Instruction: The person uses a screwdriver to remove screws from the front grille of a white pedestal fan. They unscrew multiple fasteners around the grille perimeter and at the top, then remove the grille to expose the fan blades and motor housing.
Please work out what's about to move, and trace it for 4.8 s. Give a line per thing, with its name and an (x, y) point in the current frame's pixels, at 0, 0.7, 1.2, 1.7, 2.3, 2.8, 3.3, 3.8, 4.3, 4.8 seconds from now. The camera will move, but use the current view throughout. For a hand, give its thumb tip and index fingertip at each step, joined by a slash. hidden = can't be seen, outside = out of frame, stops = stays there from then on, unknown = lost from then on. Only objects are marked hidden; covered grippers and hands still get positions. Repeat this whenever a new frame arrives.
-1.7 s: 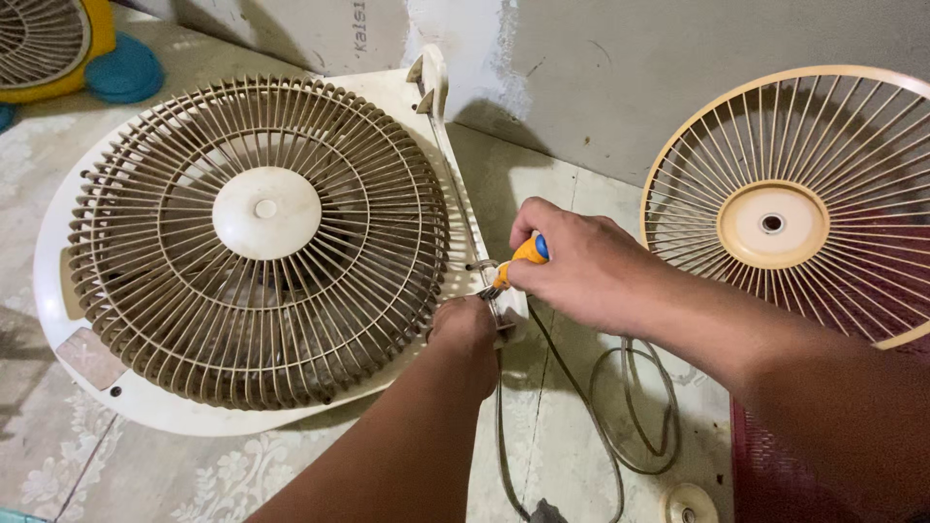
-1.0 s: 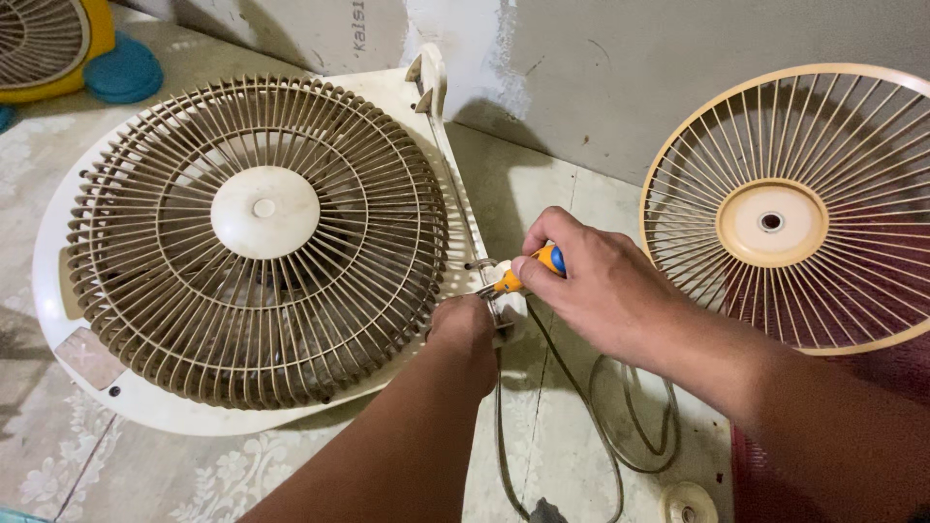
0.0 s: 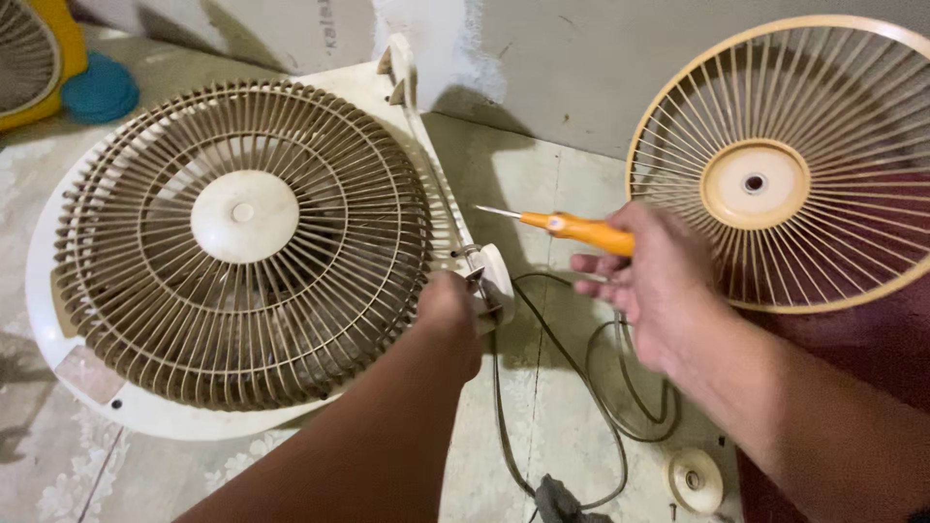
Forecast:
orange screwdriver with blue cap: (564, 225) (476, 301) (472, 357) (469, 380) (435, 415) (444, 423) (440, 420) (419, 425) (402, 424) (409, 426)
white fan with dusty grille: (250, 250) (242, 269) stops
left hand: (423, 247)/(450, 288) (479, 253)/(489, 284) (466, 298)/(479, 309) (461, 307)/(481, 311) (447, 321)/(454, 335) (444, 329)/(460, 335) (445, 334)/(462, 342) (473, 359)/(473, 366) (475, 361)/(478, 369) (482, 356)/(477, 370)
right hand: (613, 222)/(602, 227) (498, 329)/(505, 328) (502, 337)/(491, 306) (482, 306)/(462, 323) (464, 299)/(477, 302) (475, 302)/(480, 300) (474, 291)/(481, 300) (472, 295)/(480, 298) (478, 301)/(485, 305) (476, 302)/(486, 304)

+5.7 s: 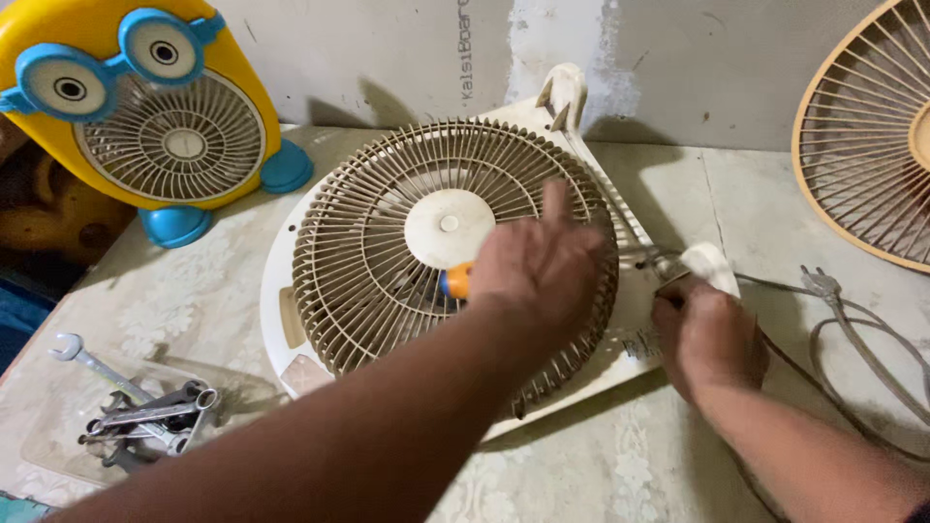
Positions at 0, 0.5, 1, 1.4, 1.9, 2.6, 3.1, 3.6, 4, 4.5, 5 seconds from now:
orange screwdriver with blue cap: (464, 280) (405, 253) (411, 260) (416, 257) (418, 259) (410, 259) (397, 261) (397, 262) (389, 265) hidden hidden
white fan with dusty grille: (455, 266) (455, 266) (447, 267) (446, 263) (444, 263) (439, 263) (439, 266) (442, 267) (436, 268) stops
small metal screw: hidden hidden hidden hidden hidden hidden (663, 300) (661, 298) (675, 327) (777, 348) (813, 352)
left hand: (576, 277)/(564, 266) (493, 270)/(527, 222) (504, 271)/(528, 221) (514, 271)/(536, 217) (523, 284)/(531, 214) (565, 317)/(531, 216) (562, 324)/(531, 220) (564, 326)/(535, 220) (554, 320)/(530, 222) (516, 317)/(522, 274) (491, 317)/(517, 294)
right hand: (663, 300)/(665, 307) (662, 296)/(660, 306) (666, 300)/(671, 302) (674, 300)/(681, 303) (678, 304)/(681, 310) (669, 298)/(678, 305) (655, 315)/(675, 326) (666, 307)/(670, 311) (679, 335)/(683, 337) (804, 363)/(790, 363) (842, 349)/(824, 345)

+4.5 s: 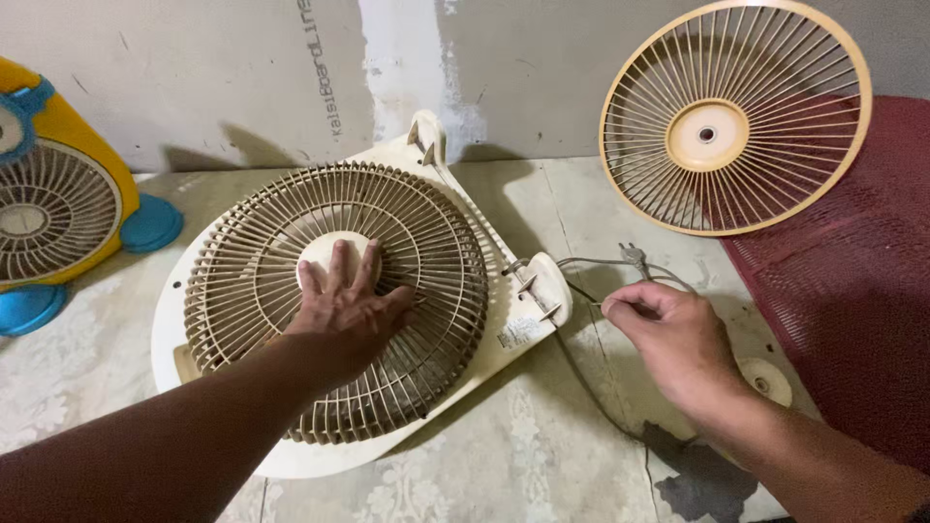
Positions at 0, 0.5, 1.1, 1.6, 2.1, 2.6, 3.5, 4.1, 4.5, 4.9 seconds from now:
orange screwdriver with blue cap: hidden hidden hidden hidden hidden hidden hidden (637, 502) (667, 463) (679, 452)
small metal screw: (596, 304) (618, 301) (646, 298) (637, 263) (646, 233) (659, 224) (824, 358) (803, 428) (764, 425) (751, 419)
left hand: (413, 322)/(413, 285) (392, 327)/(412, 303) (410, 333)/(418, 301) (426, 321)/(426, 288) (419, 332)/(421, 298) (419, 330)/(419, 298) (612, 365)/(581, 351) (691, 380)/(660, 379) (661, 376)/(642, 393) (657, 375)/(649, 396)
right hand: (611, 310)/(607, 312) (623, 296)/(618, 295) (652, 306)/(646, 307) (655, 281)/(636, 275) (659, 252)/(640, 240) (670, 244)/(658, 232) (803, 368)/(795, 362) (791, 427)/(781, 424) (760, 425)/(752, 415) (748, 421)/(742, 410)

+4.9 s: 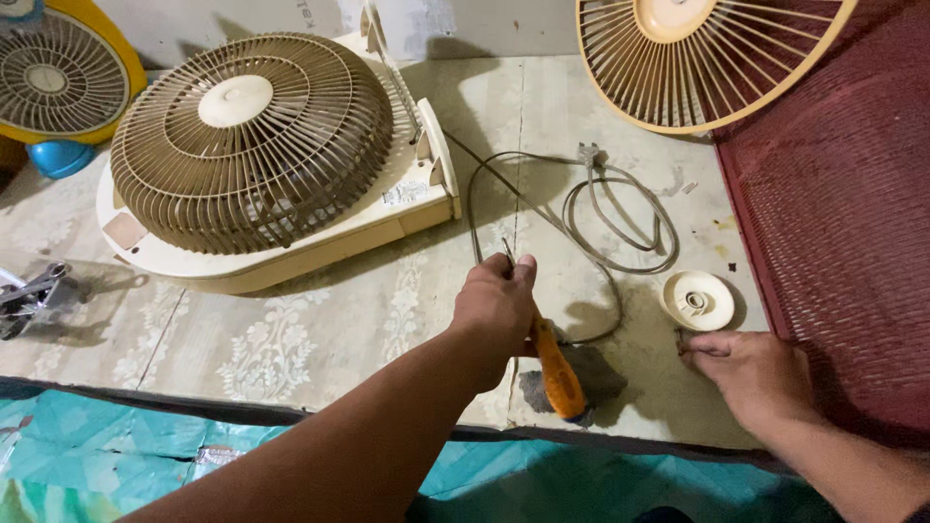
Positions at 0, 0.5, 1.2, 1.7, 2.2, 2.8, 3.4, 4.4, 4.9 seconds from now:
orange screwdriver with blue cap: (545, 343) (536, 303) (351, 204) (262, 67) (231, 33) (305, 7) (401, 44) (439, 140) (458, 157)
small metal screw: (683, 350) hidden hidden hidden hidden (390, 186) hidden hidden hidden
left hand: (531, 257)/(531, 285) (500, 228)/(512, 252) (301, 150)/(335, 177) (207, 154)/(228, 166) (227, 173)/(246, 121) (263, 170)/(266, 89) (266, 175)/(269, 87) (244, 184)/(268, 91) (239, 187)/(273, 96)
right hand: (689, 358)/(692, 348) (630, 288)/(620, 294) (355, 202)/(373, 241) (270, 57)/(301, 106) (238, 24)/(267, 79) outside/(337, 29) (410, 23)/(437, 65) (454, 129)/(465, 161) (475, 145)/(490, 166)

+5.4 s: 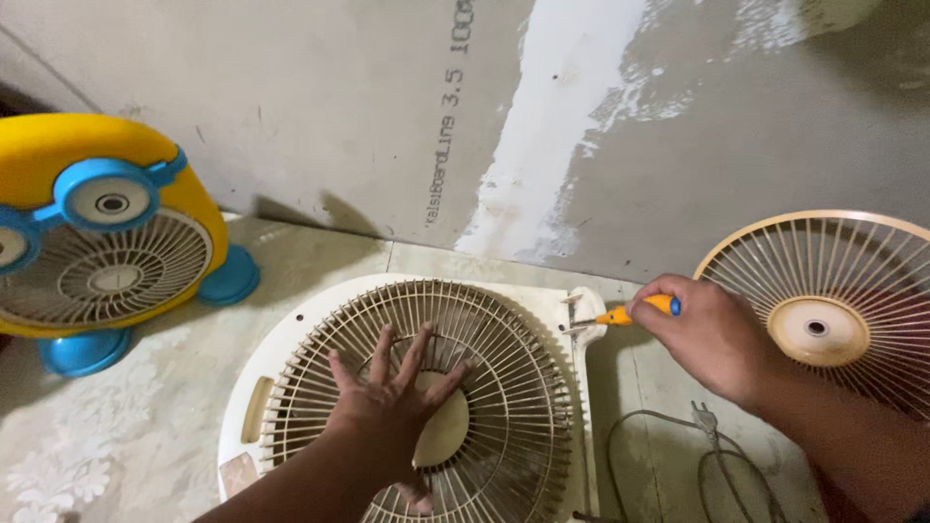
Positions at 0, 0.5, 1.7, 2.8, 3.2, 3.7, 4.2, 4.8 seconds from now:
orange screwdriver with blue cap: (620, 314) (602, 312) (582, 293) (574, 286) (578, 286) (574, 288) (570, 282) (575, 278)
left hand: (424, 519)/(464, 367) (450, 441)/(456, 355) (433, 474)/(444, 347) stops
right hand: (633, 309)/(643, 316) (606, 302)/(619, 309) (592, 282)/(602, 286) (574, 273)/(597, 270) (572, 258)/(611, 276) (575, 270)/(599, 277) (570, 280)/(574, 264) (570, 257)/(595, 244)

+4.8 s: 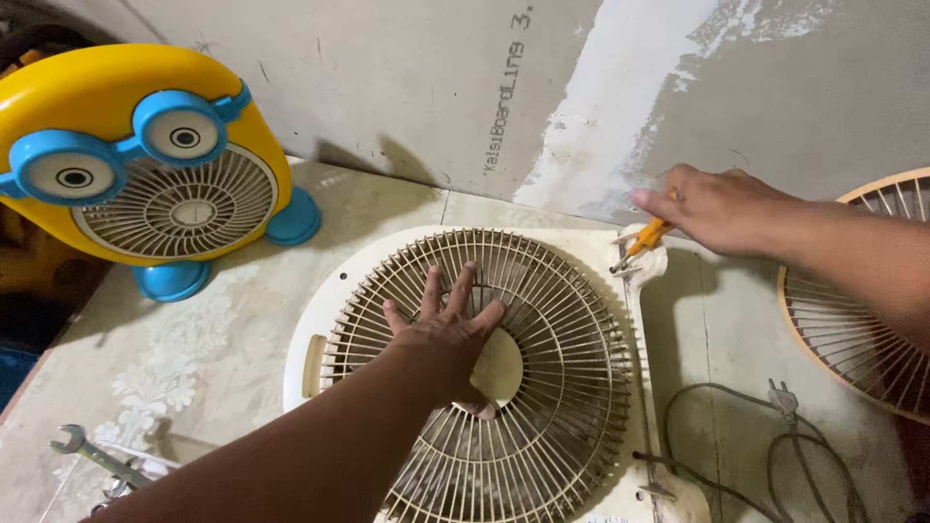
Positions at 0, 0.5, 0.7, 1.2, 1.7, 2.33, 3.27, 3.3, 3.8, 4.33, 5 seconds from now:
left hand: (487, 426)/(505, 302) (485, 426)/(501, 302) (485, 426)/(500, 304) (484, 427)/(505, 288) stops
right hand: (647, 211)/(674, 199) (644, 218)/(662, 198) (659, 216)/(686, 215) (657, 216)/(679, 214) (651, 227)/(667, 195) (656, 213)/(678, 198) (650, 208)/(672, 196) (653, 207)/(673, 198) (652, 209)/(669, 189) (656, 199)/(679, 190) (653, 199)/(673, 199)

